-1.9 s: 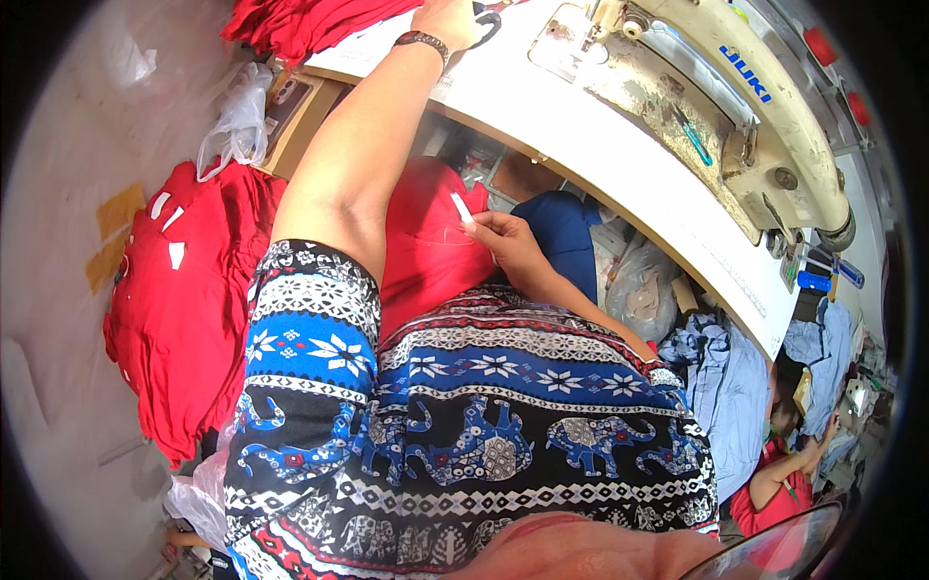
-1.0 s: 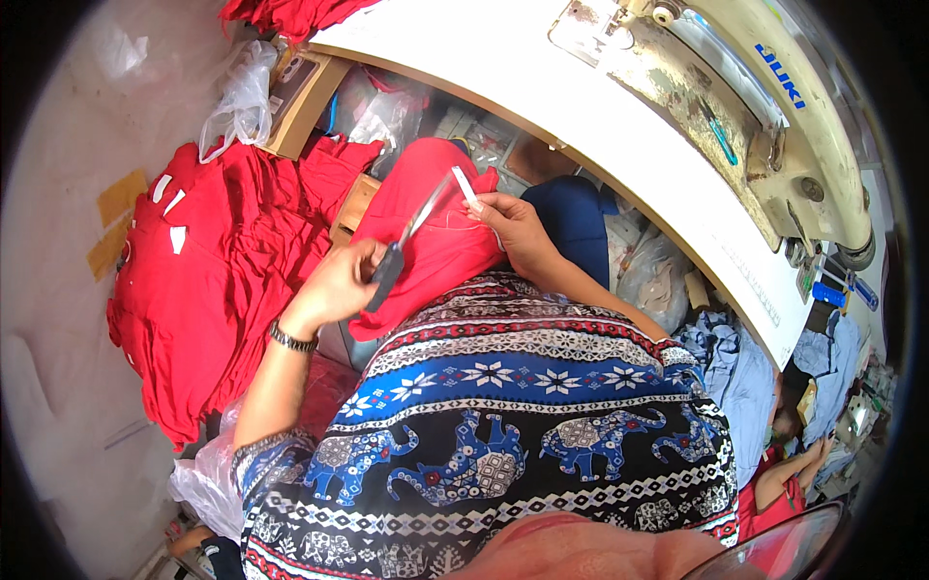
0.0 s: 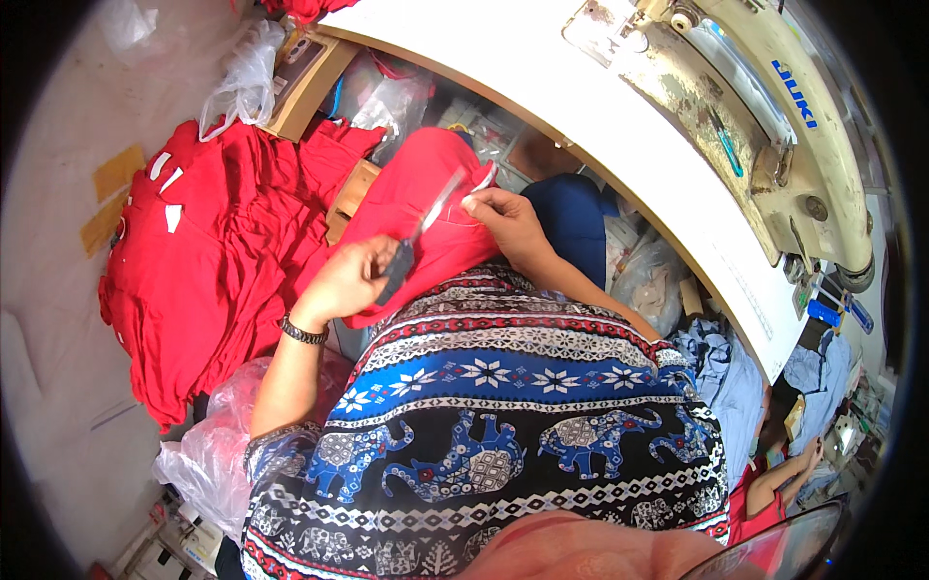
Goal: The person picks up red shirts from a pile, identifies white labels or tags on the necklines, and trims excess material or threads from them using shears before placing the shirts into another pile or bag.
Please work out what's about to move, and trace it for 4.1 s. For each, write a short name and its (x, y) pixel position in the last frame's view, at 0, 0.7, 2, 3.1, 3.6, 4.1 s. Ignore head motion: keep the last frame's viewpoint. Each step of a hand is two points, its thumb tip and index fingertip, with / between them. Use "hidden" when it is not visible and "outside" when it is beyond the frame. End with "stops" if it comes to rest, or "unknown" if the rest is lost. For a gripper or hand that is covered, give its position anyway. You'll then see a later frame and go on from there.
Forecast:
black-handled shears: (415, 239) outside stops
red shirt with white neck tape: (421, 220) (428, 223) (388, 187) (398, 230) stops
red shirt with white neck tape: (199, 265) (199, 265) (199, 265) (198, 265) (184, 259) (172, 253)
left hand: (399, 282)/(402, 265) (521, 68)/(506, 56) (292, 281)/(310, 252) (208, 280)/(197, 269) (141, 293)/(136, 287) (103, 225)/(101, 216)
right hand: (470, 208)/(462, 206) (520, 221)/(521, 204) (545, 186)/(533, 175) (526, 236)/(518, 220) (531, 234)/(528, 223) (489, 218)/(482, 207)

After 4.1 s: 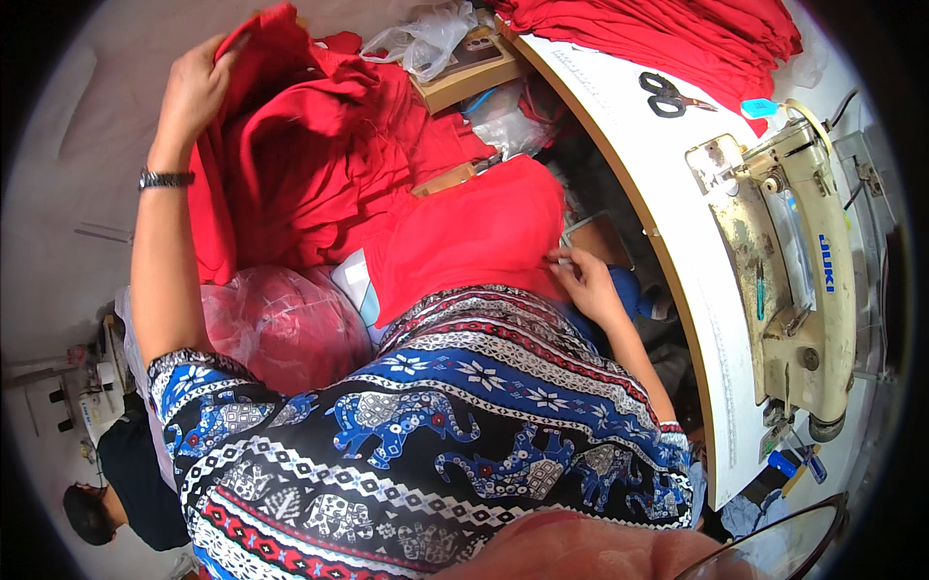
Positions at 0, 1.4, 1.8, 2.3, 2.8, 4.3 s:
red shirt with white neck tape: (283, 123) (494, 214) (488, 246) (476, 248) (495, 255) (495, 240)
left hand: (247, 48)/(245, 42) (356, 229)/(357, 184) (362, 307)/(358, 300) (356, 317)/(355, 311) (479, 178)/(471, 174) (456, 269)/(472, 241)
right hand: (555, 269)/(554, 258) (594, 268)/(590, 254) (584, 321)/(571, 302) (575, 323)/(564, 307) (604, 328)/(608, 304) (552, 280)/(547, 272)

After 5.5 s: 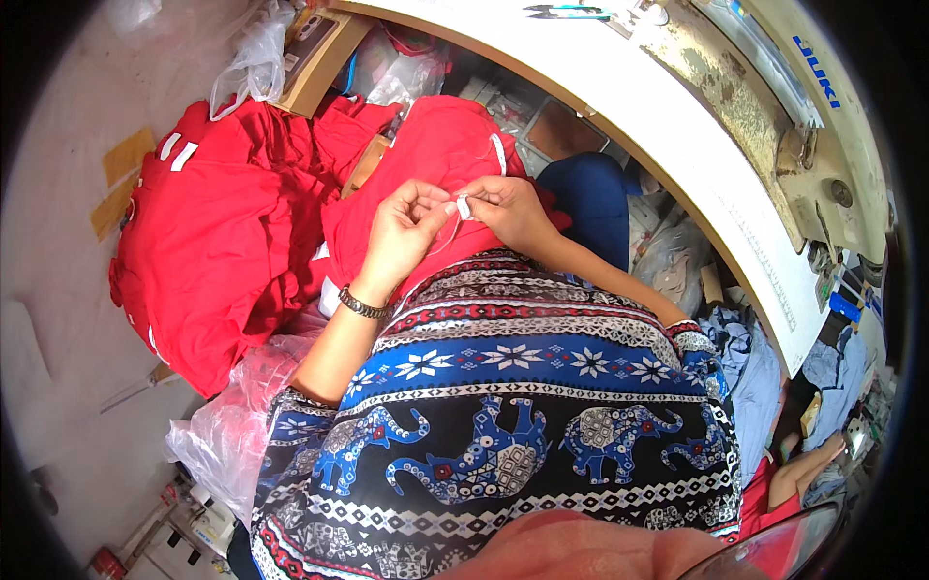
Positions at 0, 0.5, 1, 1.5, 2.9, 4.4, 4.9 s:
left hand: (449, 207)/(447, 195) (451, 203)/(453, 199) (446, 200)/(451, 194) (439, 209)/(441, 202) (427, 169)/(397, 149) (453, 163)/(446, 146) (460, 172)/(445, 144)
right hand: (464, 205)/(456, 203) (470, 209)/(467, 204) (470, 178)/(472, 178) (458, 209)/(451, 194) (507, 198)/(514, 183) (473, 183)/(472, 177) (474, 180)/(477, 179)

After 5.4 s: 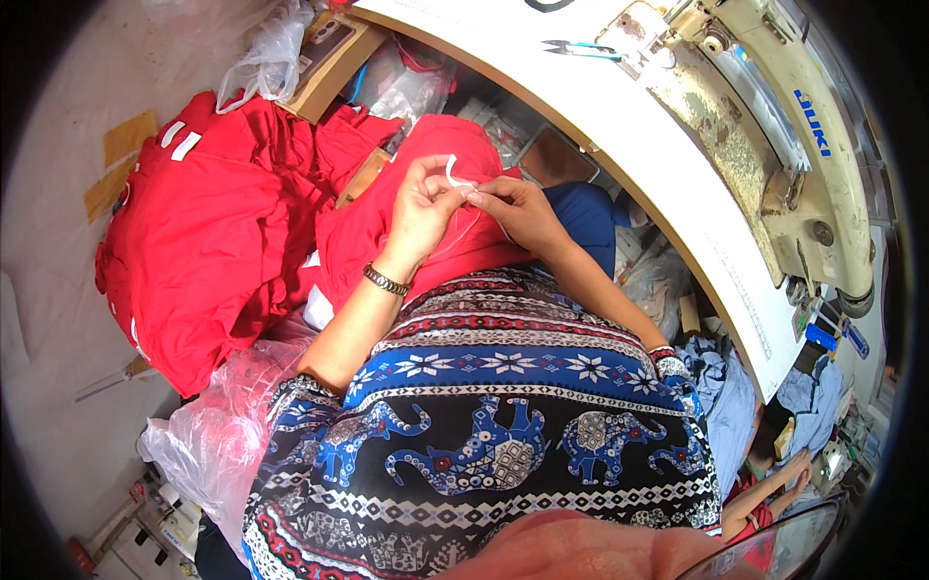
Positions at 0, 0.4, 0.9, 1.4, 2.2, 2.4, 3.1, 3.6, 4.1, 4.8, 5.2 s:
black-handled shears: (552, 4) (552, 4) (541, 1) (387, 103) (429, 249) (423, 251) (521, 8) outside stops
red shirt with white neck tape: (436, 216) (444, 228) (452, 226) (431, 222) (423, 210) (426, 211) (443, 219) (438, 207) (358, 263) stops
red shirt with white neck tape: (196, 242) (196, 242) (196, 242) (196, 242) (196, 242) (196, 242) (196, 242) (196, 242) (196, 242) (202, 233) (447, 41)
left hand: (464, 186)/(451, 159) (498, 66)/(482, 38) outside (375, 134)/(369, 126) (401, 287)/(402, 265) (401, 292)/(403, 267) (526, 7)/outside (386, 220)/(381, 194) (373, 271)/(367, 261) (128, 230)/(138, 215) unknown
right hand: (473, 197)/(470, 197) (474, 201)/(469, 201) (484, 203)/(476, 206) (483, 199)/(472, 200) (475, 213)/(471, 222) (473, 208)/(465, 214) (504, 225)/(506, 228) (515, 162)/(504, 163) (529, 251)/(529, 226) (523, 227)/(517, 211) (480, 188)/(468, 120)

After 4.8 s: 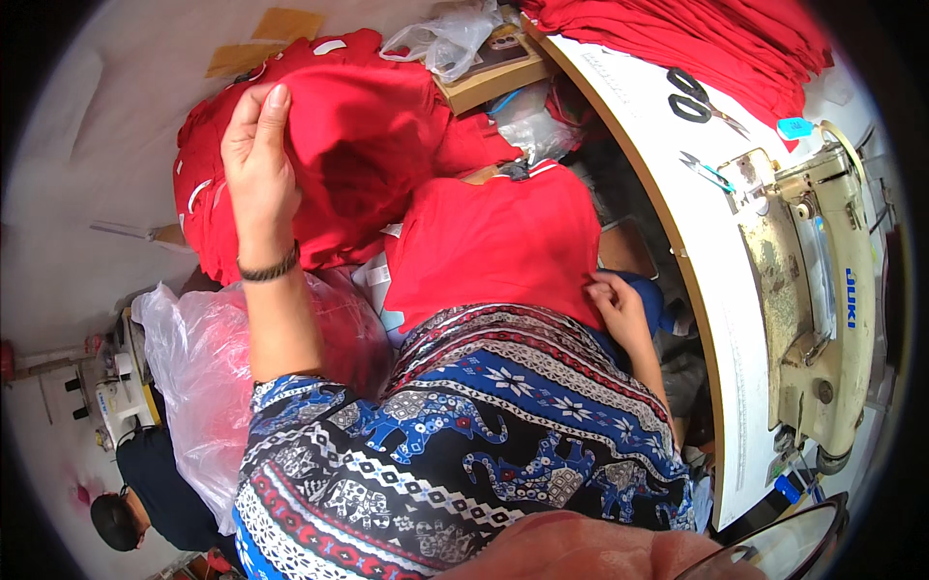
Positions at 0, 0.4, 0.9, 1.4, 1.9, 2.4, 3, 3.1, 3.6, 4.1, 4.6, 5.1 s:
red shirt with white neck tape: (341, 145) (651, 129) (534, 151) (523, 228) (518, 250) (516, 238) (524, 249) (525, 249) (530, 242) (532, 240) (530, 245) (537, 242)
right hand: (590, 294)/(589, 278) (599, 244)/(607, 186) (652, 197)/(648, 174) (633, 311)/(616, 298) (620, 327)/(616, 310) (552, 287)/(552, 272) (533, 266)/(541, 251) (538, 272)/(543, 257) (552, 275)/(566, 268) (567, 270)/(575, 270) (556, 250)/(555, 245) (553, 270)/(549, 259)

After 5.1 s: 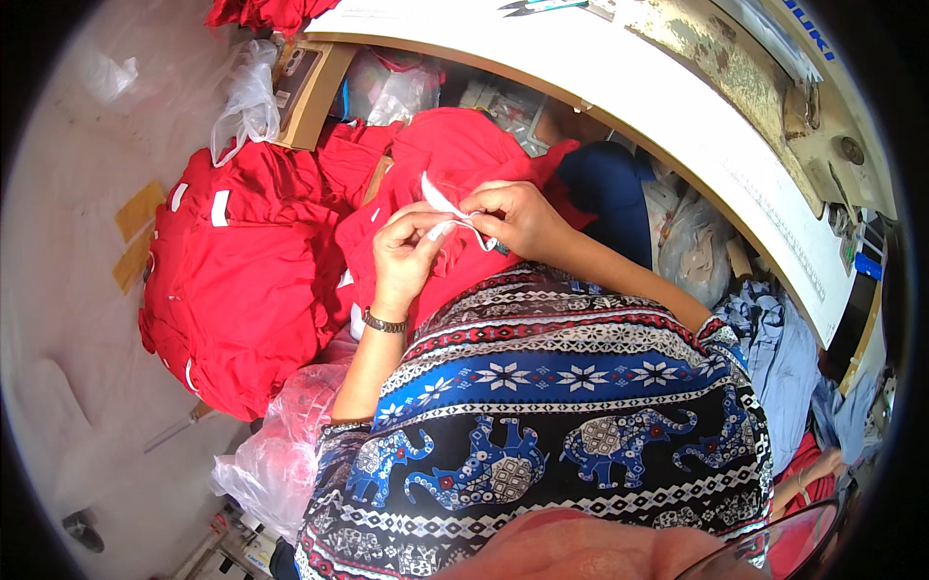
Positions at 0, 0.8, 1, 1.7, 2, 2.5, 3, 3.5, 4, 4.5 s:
red shirt with white neck tape: (443, 206) (446, 205) (448, 205) (447, 210) (451, 209) (439, 206) (440, 210) (440, 213) (447, 224) (478, 209)
left hand: (451, 230)/(449, 220) (449, 226)/(438, 224) (448, 222)/(436, 221) (459, 195)/(444, 196) (459, 192)/(435, 182) (462, 196)/(445, 179) (452, 189)/(436, 174) (449, 184)/(442, 166) (452, 152)/(441, 135) outside
right hand: (473, 221)/(463, 214) (475, 223)/(465, 215) (473, 225)/(465, 216) (521, 225)/(529, 208) (454, 233)/(455, 166) (447, 216)/(438, 179) (463, 200)/(463, 193) (468, 199)/(469, 202) (469, 197)/(464, 197) (476, 195)/(469, 194)

